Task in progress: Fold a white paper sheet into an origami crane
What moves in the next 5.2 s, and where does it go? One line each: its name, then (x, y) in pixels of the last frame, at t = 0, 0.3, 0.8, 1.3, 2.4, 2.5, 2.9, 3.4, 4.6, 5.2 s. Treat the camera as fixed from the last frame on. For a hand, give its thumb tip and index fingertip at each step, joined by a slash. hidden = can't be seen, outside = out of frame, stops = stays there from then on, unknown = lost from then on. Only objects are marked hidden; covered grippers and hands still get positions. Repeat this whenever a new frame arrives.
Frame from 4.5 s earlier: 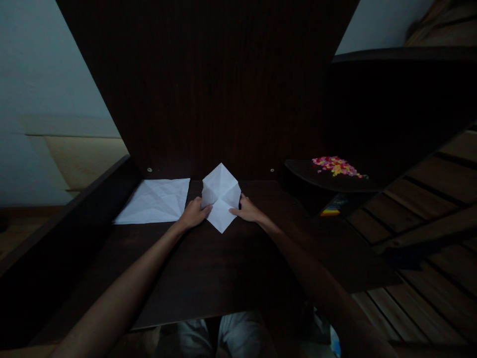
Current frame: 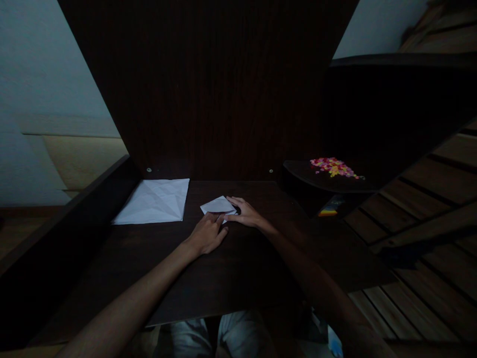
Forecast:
left hand: (228, 228)/(229, 217) (230, 228)/(228, 219) (209, 199)/(202, 191) (216, 208)/(211, 197) (216, 203)/(216, 207) (215, 204)/(215, 207) (214, 200)/(213, 210) (207, 195)/(210, 201) (217, 210)/(205, 188) (219, 214)/(216, 197)
right hand: (225, 217)/(225, 198) (232, 211)/(224, 200) (228, 204)/(227, 194) (234, 200)/(228, 188) (226, 207)/(225, 198) (227, 207)/(228, 201) (225, 209)/(227, 204) (222, 209)/(226, 208) (236, 199)/(236, 199) (238, 196)/(237, 196)

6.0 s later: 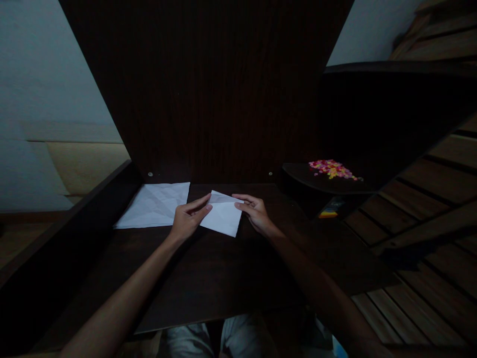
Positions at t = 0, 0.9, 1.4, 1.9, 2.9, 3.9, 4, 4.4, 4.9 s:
white origami paper: (223, 213) (225, 216) (224, 218) (223, 219) (220, 234) (224, 208) (224, 208) (225, 215) (223, 215)
left hand: (212, 208)/(210, 196) (212, 213)/(217, 210) (217, 217)/(219, 214) (220, 213)/(221, 206) (219, 222)/(215, 197) (219, 209)/(215, 214) (218, 209)/(213, 215) (219, 214)/(215, 218) (217, 210)/(214, 211)
right hand: (235, 205)/(233, 196) (239, 199)/(235, 193) (229, 210)/(231, 207) (228, 209)/(226, 207) (232, 230)/(227, 227) (225, 212)/(229, 216) (225, 213)/(229, 218) (228, 209)/(229, 213) (229, 207)/(229, 211)

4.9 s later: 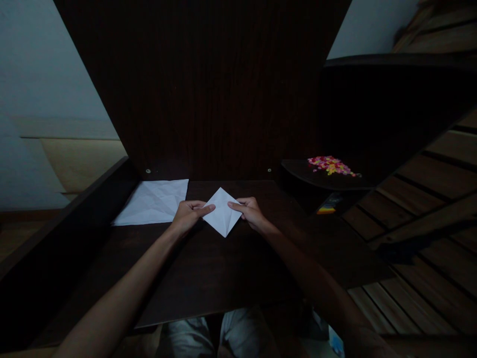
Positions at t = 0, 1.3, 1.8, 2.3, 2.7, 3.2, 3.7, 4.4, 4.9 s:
white origami paper: (222, 212) (222, 201) (222, 204) (225, 200) (225, 200) (227, 203) (227, 204) (223, 204) (218, 202)
left hand: (216, 207)/(213, 208) (224, 213)/(219, 200) (217, 206)/(211, 193) (208, 202)/(214, 194) (214, 203)/(202, 185) (218, 219)/(220, 208) (217, 220)/(221, 212) (215, 214)/(213, 210) (211, 203)/(210, 200)
right hand: (228, 203)/(228, 208) (232, 198)/(232, 201) (231, 200)/(232, 201) (231, 201)/(231, 198) (231, 202)/(232, 198) (232, 203)/(232, 197) (232, 203)/(231, 198) (222, 217)/(222, 203) (224, 209)/(227, 195)

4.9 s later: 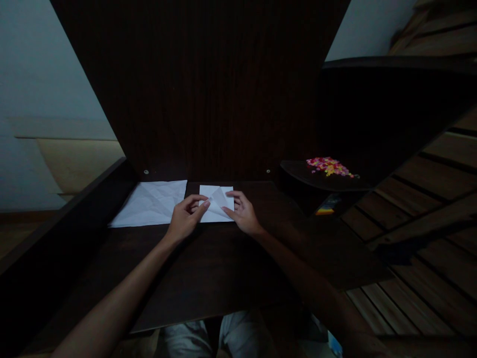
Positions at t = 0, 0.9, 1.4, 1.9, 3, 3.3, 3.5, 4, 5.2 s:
white origami paper: (217, 204) (211, 206) (211, 206) (215, 204) (217, 201) (216, 193) (213, 200) (216, 207) (220, 202)
left hand: (210, 204)/(208, 201) (211, 209)/(211, 200) (211, 205)/(210, 199) (218, 211)/(214, 200) (217, 207)/(216, 200) (219, 210)/(215, 209) (215, 206)/(211, 204) (215, 209)/(214, 202) (221, 215)/(214, 199)
right hand: (223, 210)/(226, 197) (222, 213)/(219, 207) (225, 208)/(221, 205) (226, 205)/(226, 200) (228, 211)/(220, 206) (223, 216)/(216, 208) (220, 224)/(216, 217) (240, 211)/(232, 202) (231, 204)/(236, 203)

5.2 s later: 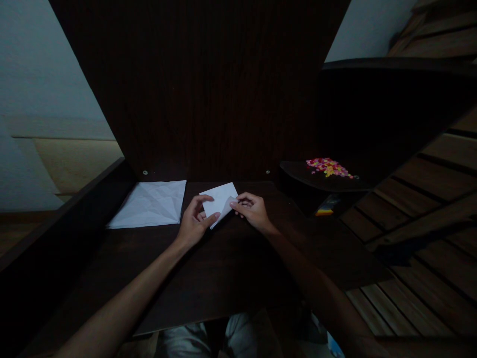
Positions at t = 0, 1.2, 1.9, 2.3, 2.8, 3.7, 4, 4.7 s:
white origami paper: (220, 203) (223, 198) (225, 200) (225, 195) (224, 193) (217, 206) stops
left hand: (221, 216)/(214, 199) (223, 216)/(223, 219) (226, 226)/(221, 216) (221, 217)/(218, 211) (214, 211)/(212, 206) (206, 221)/(208, 220) (206, 221)/(207, 222) (197, 225)/(209, 225)
right hand: (231, 205)/(235, 203) (235, 198)/(243, 199) (236, 197)/(242, 199) (241, 194)/(244, 192) (236, 200)/(238, 199) (222, 216)/(221, 217) (224, 212)/(223, 213) (222, 212)/(223, 208)

